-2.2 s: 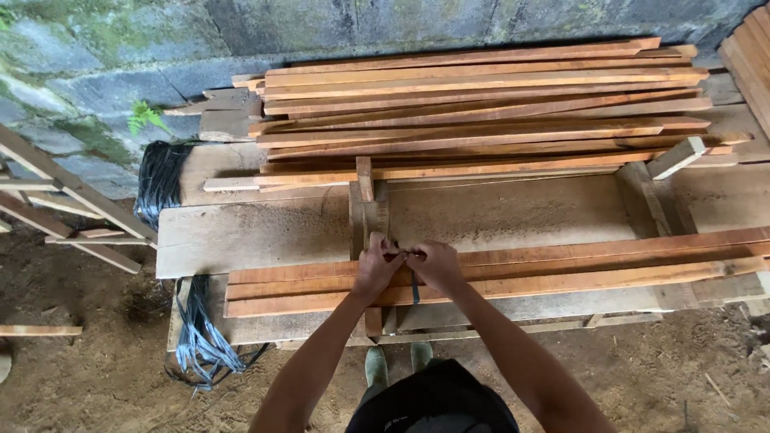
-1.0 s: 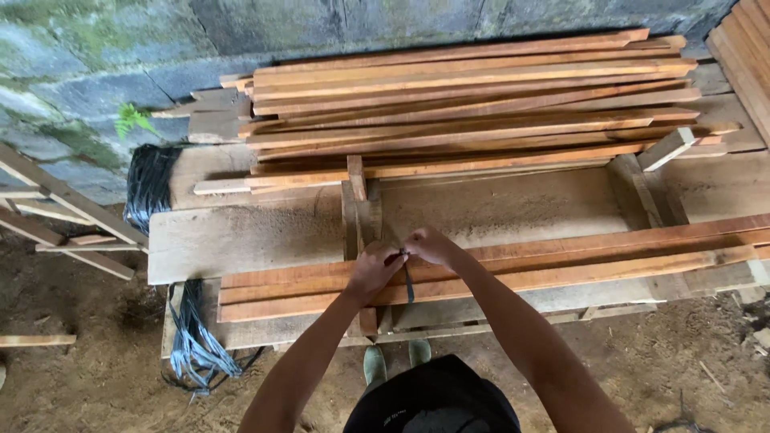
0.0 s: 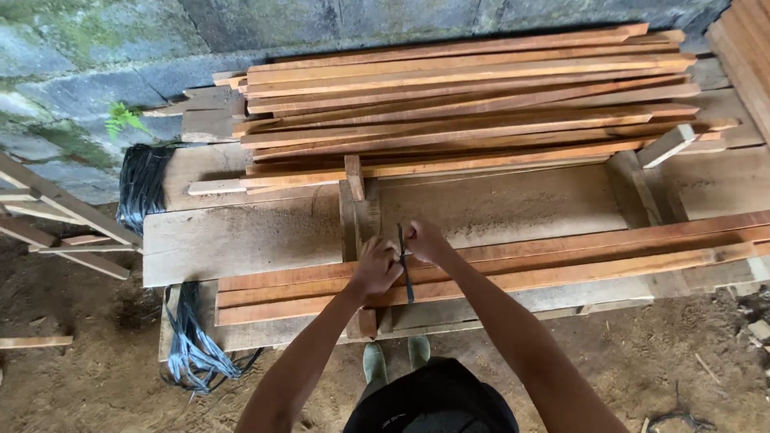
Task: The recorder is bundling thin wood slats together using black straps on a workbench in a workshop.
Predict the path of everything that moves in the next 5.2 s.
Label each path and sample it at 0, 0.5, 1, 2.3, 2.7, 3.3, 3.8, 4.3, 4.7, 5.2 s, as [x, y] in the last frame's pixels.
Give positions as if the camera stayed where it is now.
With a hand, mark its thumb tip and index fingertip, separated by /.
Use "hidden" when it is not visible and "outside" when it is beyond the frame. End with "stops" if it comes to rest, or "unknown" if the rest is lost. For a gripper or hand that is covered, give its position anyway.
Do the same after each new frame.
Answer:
bundle of thin wood slats: [525, 267] [525, 267] [525, 267] [517, 269] [510, 278] [501, 287] [496, 282] [502, 275] [502, 278] [517, 277]
black strap: hidden hidden hidden hidden hidden hidden hidden [166, 295] [133, 302] [309, 302]
left hand: [400, 260]/[393, 265] [399, 254]/[396, 255] [401, 251]/[391, 265] [318, 266]/[312, 269] [317, 270]/[313, 270] [290, 305]/[289, 283] [209, 301]/[186, 310] [174, 301]/[179, 301] [136, 314]/[143, 308] [320, 319]/[316, 316]
right hand: [407, 241]/[410, 239] [409, 237]/[412, 236] [396, 218]/[405, 230] [421, 253]/[443, 260] [421, 253]/[434, 255] [346, 281]/[365, 270] [343, 289]/[360, 273] [351, 278]/[362, 282] [345, 290]/[360, 279] [313, 327]/[316, 312]

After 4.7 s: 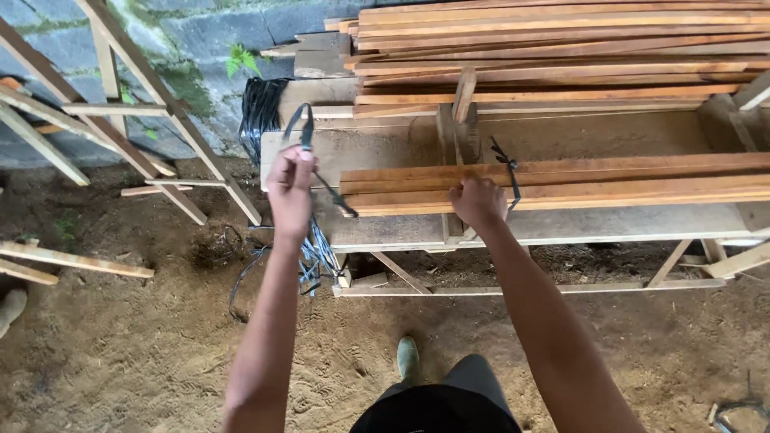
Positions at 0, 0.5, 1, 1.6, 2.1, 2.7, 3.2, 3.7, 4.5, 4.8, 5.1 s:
black strap: [307, 142] [463, 148] [570, 129] [690, 134] [711, 129] [651, 115] [593, 99] [669, 80] outside [767, 106] [755, 101]
left hand: [308, 153]/[312, 150] [466, 170]/[465, 165] [592, 167]/[585, 156] [679, 127]/[679, 126] [655, 123]/[652, 121] [578, 118]/[578, 118] [613, 104]/[611, 96] [653, 72]/[650, 83] [742, 93]/[747, 96] [705, 110]/[710, 116] [699, 141]/[688, 149]
right hand: [454, 191]/[464, 188] [468, 166]/[467, 158] [587, 151]/[579, 142] [715, 149]/[703, 147] outside/[769, 138] [740, 123]/[737, 117] [676, 93]/[688, 63] [688, 90]/[683, 84] outside outside/[763, 109] outside/[767, 95]

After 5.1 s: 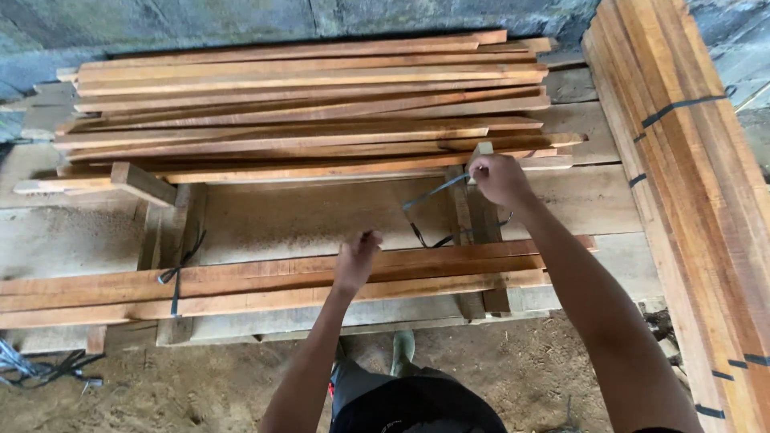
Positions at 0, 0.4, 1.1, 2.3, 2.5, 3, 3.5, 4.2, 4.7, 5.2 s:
black strap: [457, 180] [443, 206] [423, 244] [442, 271] [445, 279] [445, 281] [449, 258] [440, 235] [440, 234] [447, 230]
left hand: [379, 231]/[382, 235] [423, 322]/[416, 321] [427, 302]/[428, 313] [439, 371]/[436, 365] [435, 382]/[432, 366] [446, 369]/[453, 366] [448, 306]/[463, 300] [436, 215]/[428, 208] [449, 222]/[446, 213] [442, 232]/[445, 225]
right hand: [474, 176]/[469, 174] [456, 194]/[453, 197] [424, 244]/[421, 245] [451, 309]/[452, 297] [455, 316]/[453, 292] [452, 304]/[444, 300] [468, 248]/[458, 236] [449, 211]/[448, 204] [453, 210]/[449, 205] [475, 234]/[469, 226]

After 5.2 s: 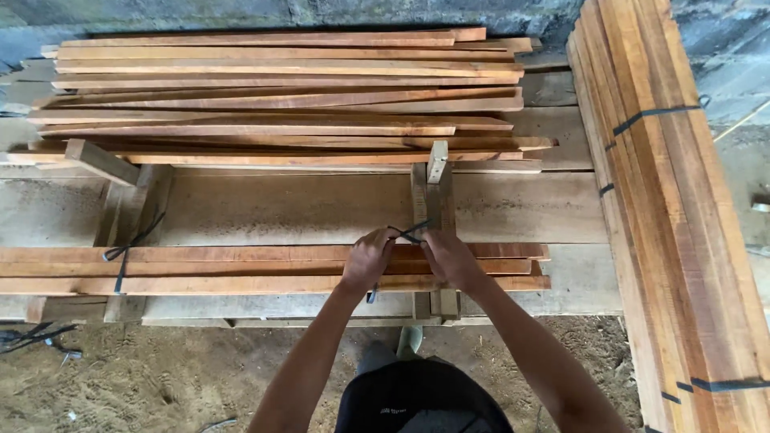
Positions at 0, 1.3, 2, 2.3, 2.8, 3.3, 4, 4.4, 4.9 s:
left hand: [393, 239]/[397, 233] [393, 235]/[390, 234] [405, 239]/[392, 234] [406, 237]/[403, 239] [397, 237]/[397, 252] [387, 230]/[391, 236] [391, 232]/[391, 227] [405, 238]/[393, 241] [400, 243]/[396, 242]
right hand: [424, 244]/[421, 236] [401, 236]/[401, 230] [407, 225]/[404, 226] [413, 235]/[419, 245] [406, 233]/[399, 229] [405, 237]/[399, 231] [412, 223]/[410, 216] [408, 226]/[405, 226] [404, 232]/[399, 232]

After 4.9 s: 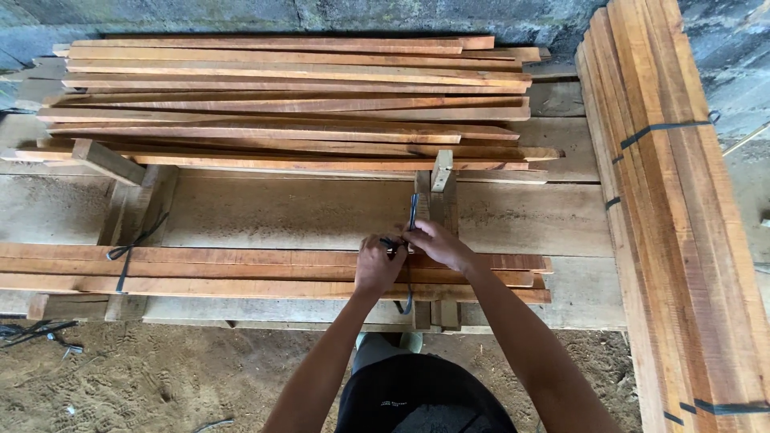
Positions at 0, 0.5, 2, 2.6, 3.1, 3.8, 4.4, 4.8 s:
right hand: [409, 236]/[404, 236] [415, 220]/[416, 223] [413, 236]/[410, 229] [410, 231]/[412, 232] [412, 235]/[420, 238] [412, 231]/[412, 233] [414, 230]/[419, 236] [415, 231]/[422, 233]

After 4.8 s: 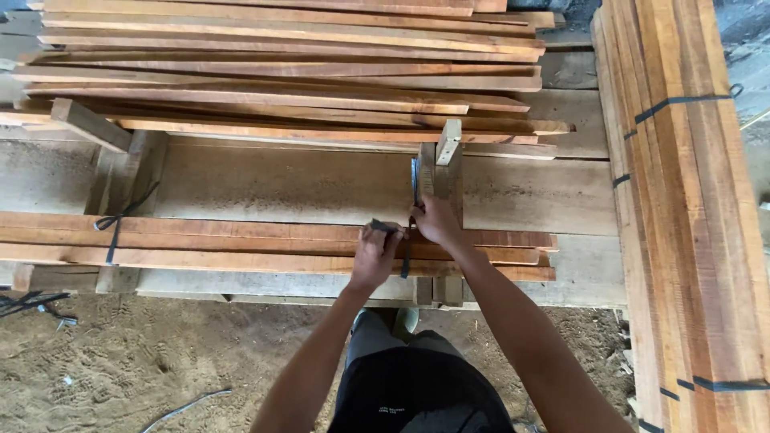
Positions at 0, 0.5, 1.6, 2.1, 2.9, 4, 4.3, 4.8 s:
left hand: [401, 233]/[403, 232] [396, 220]/[393, 219] [395, 220]/[389, 224] [404, 226]/[402, 226] [401, 209]/[405, 213] [395, 206]/[399, 223] [394, 205]/[398, 221] [393, 216]/[397, 233]
right hand: [412, 209]/[419, 210] [407, 211]/[411, 207] [410, 212]/[414, 207] [421, 200]/[424, 194] [419, 201]/[425, 195] [383, 173]/[390, 190] [377, 177]/[390, 192] [391, 169]/[398, 184]

